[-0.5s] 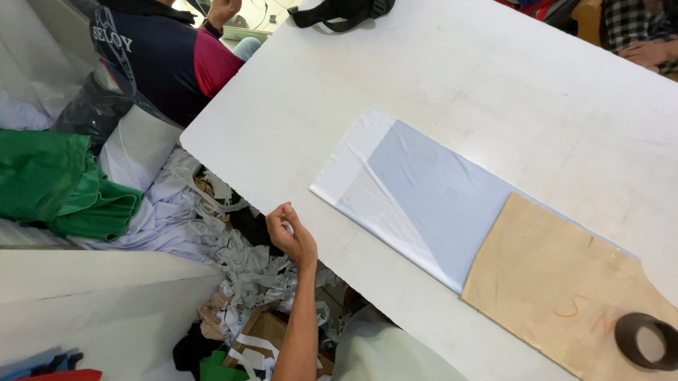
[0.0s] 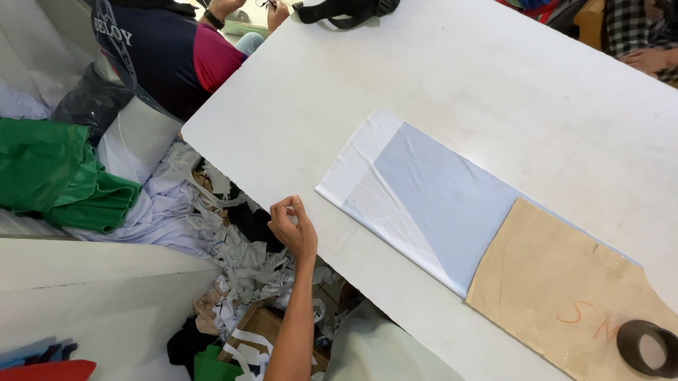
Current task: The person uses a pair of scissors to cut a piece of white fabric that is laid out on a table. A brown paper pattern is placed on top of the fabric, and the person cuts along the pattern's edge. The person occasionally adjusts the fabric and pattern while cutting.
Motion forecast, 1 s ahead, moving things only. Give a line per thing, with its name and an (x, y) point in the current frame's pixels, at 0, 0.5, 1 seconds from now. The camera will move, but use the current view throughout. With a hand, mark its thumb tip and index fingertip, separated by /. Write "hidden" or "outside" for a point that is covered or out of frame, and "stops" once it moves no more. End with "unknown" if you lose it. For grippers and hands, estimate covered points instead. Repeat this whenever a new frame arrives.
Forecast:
left hand: (296, 199)/(297, 201) (290, 200)/(289, 200) (283, 193)/(285, 198)

